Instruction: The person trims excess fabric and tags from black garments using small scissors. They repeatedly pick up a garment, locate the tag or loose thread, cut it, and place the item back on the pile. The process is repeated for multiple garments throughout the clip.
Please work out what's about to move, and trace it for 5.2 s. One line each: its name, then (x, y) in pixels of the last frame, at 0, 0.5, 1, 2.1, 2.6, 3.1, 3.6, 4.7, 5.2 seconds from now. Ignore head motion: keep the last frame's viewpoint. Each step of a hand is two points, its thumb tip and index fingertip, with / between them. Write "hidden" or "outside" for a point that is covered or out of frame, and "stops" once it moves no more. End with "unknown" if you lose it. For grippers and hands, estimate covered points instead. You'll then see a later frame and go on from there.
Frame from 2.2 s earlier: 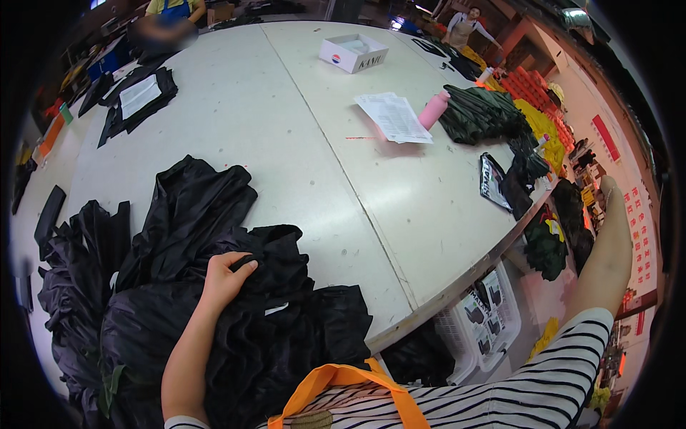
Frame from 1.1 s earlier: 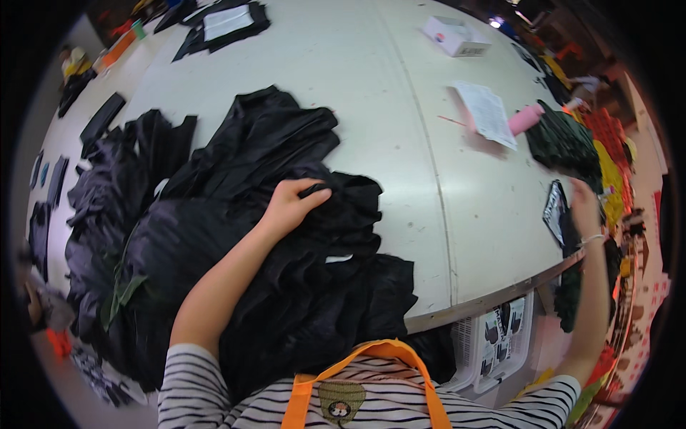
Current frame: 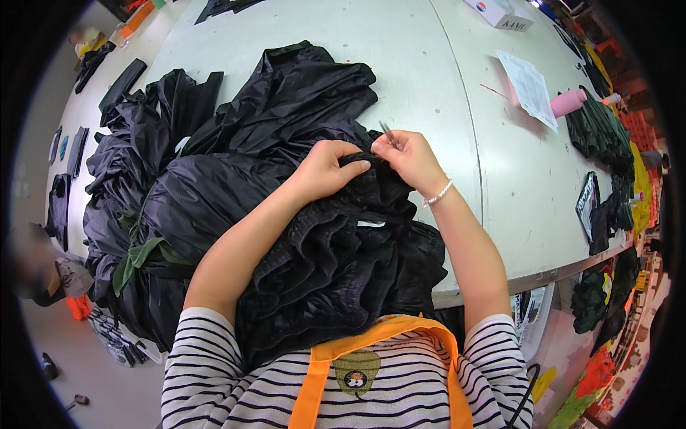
small metal thread snips: (389, 135) (400, 159) (380, 149) (386, 152) (376, 167) (393, 82) (399, 3) (347, 203) (380, 131)
black elastic-waist garment: (343, 172) (346, 167) (345, 169) (347, 171) (344, 199) (354, 193) (356, 196) (407, 194) (407, 194)
black garment with white tag: (295, 99) (295, 99) (295, 99) (295, 99) (295, 99) (295, 99) (294, 80) (308, 120) (309, 117)
left hand: (364, 167)/(360, 162) (363, 158)/(364, 156) (362, 159)/(362, 155) (363, 161)/(365, 151) (350, 196)/(360, 188) (345, 193)/(343, 189) (346, 190)/(341, 186) (329, 175)/(324, 172) (327, 185)/(328, 170)
right hand: (374, 146)/(377, 151) (393, 161)/(399, 157) (381, 153)/(391, 151) (370, 153)/(378, 150) (357, 190)/(352, 171) (376, 87)/(379, 87) (358, 20)/(367, 23) (347, 200)/(334, 186) (370, 135)/(379, 146)

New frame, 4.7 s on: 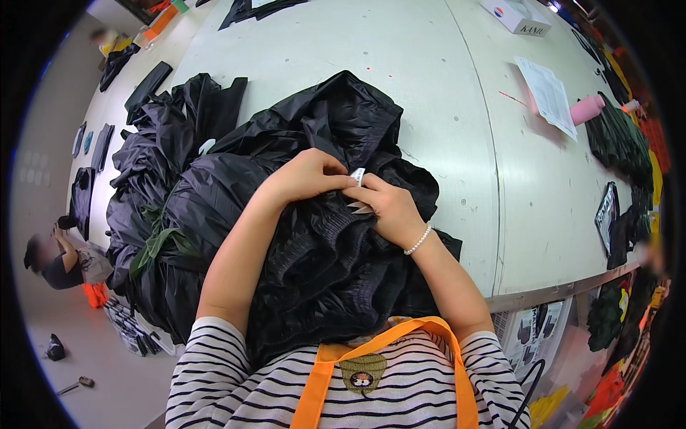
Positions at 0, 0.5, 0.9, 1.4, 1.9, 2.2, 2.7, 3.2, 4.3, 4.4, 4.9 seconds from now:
small metal thread snips: (361, 207) (398, 138) (400, 132) (407, 131) (415, 131) (388, 128) (385, 143) (388, 128) (364, 131) (370, 132) (356, 130)
black garment with white tag: (327, 127) (328, 124) (318, 105) (319, 107) (316, 107) (321, 107) (321, 111) (317, 110) (311, 109) stops
left hand: (345, 180)/(341, 176) (344, 189)/(346, 175) (333, 137)/(334, 120) (343, 154)/(336, 107) (337, 147)/(342, 122) (346, 155)/(346, 130) (346, 153)/(348, 141) (344, 150)/(343, 136) (336, 139)/(336, 129) (337, 140)/(337, 129) (339, 144)/(341, 132)
right hand: (362, 204)/(349, 190) (387, 142)/(397, 153) (377, 141)/(382, 130) (360, 166)/(353, 154) (377, 129)/(380, 129) (352, 143)/(355, 127) (365, 135)/(366, 137) (359, 127)/(359, 128) (358, 136)/(366, 131) (358, 137)/(367, 131) (353, 137)/(361, 132)

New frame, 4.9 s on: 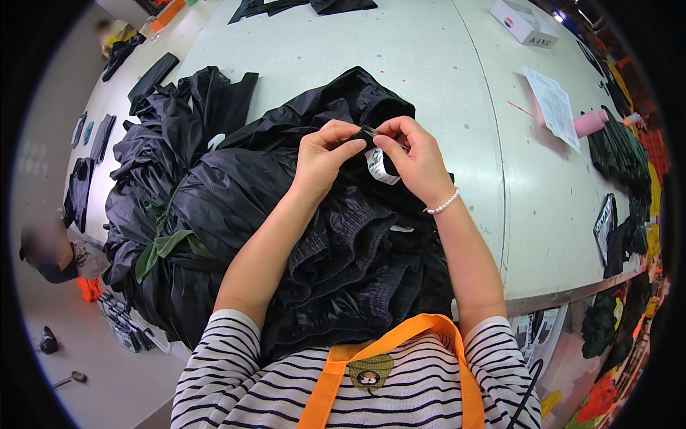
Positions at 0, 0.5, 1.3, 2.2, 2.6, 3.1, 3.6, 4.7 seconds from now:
small metal thread snips: (379, 134) (400, 127) (383, 137) (382, 139) (391, 131) (417, 140) (407, 158) (419, 136)
black garment with white tag: (334, 109) (335, 109) (333, 105) (335, 107) (332, 105) (338, 111) (336, 122) (341, 124)
left hand: (361, 146)/(362, 135) (360, 147)/(362, 134) (357, 142)/(356, 131) (359, 146)/(359, 136) (362, 143)/(362, 128) (375, 152)/(379, 133) (382, 165)/(377, 153) (383, 168)/(375, 164)
right hand: (377, 140)/(383, 136) (381, 128)/(382, 129) (377, 144)/(381, 138) (379, 145)/(382, 147) (370, 135)/(382, 144) (394, 151)/(395, 144) (397, 155)/(400, 146) (405, 136)/(398, 153)

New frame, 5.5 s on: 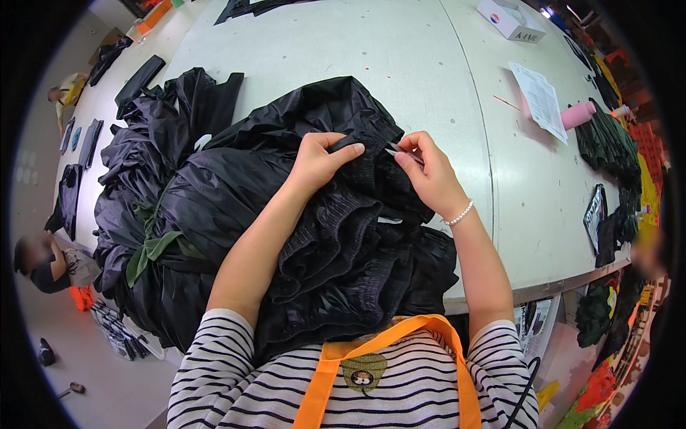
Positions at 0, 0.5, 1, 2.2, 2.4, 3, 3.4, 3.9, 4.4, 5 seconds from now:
small metal thread snips: (403, 152) (386, 147) (390, 147) (422, 118) (382, 143) (362, 129) (344, 117) (331, 124) (317, 132) (455, 128)
black garment with white tag: (327, 119) (323, 119) (323, 118) (331, 134) (323, 140) (325, 155) (315, 140) (313, 145) (309, 146) (354, 139)
left hand: (359, 149)/(356, 154) (362, 152)/(359, 156) (362, 152)/(360, 150) (370, 228)/(380, 217) (360, 276)/(374, 256) (326, 171)/(304, 126) (316, 156)/(319, 142) (309, 158)/(314, 154) (318, 168)/(324, 159) (346, 169)/(338, 160)
right hand: (397, 156)/(402, 149) (384, 154)/(394, 145) (388, 153)/(397, 146) (405, 116)/(405, 113) (373, 163)/(366, 141) (384, 182)/(385, 159) (331, 126)/(334, 120) (346, 140)/(342, 139) (325, 139)/(322, 130) (455, 134)/(456, 127)

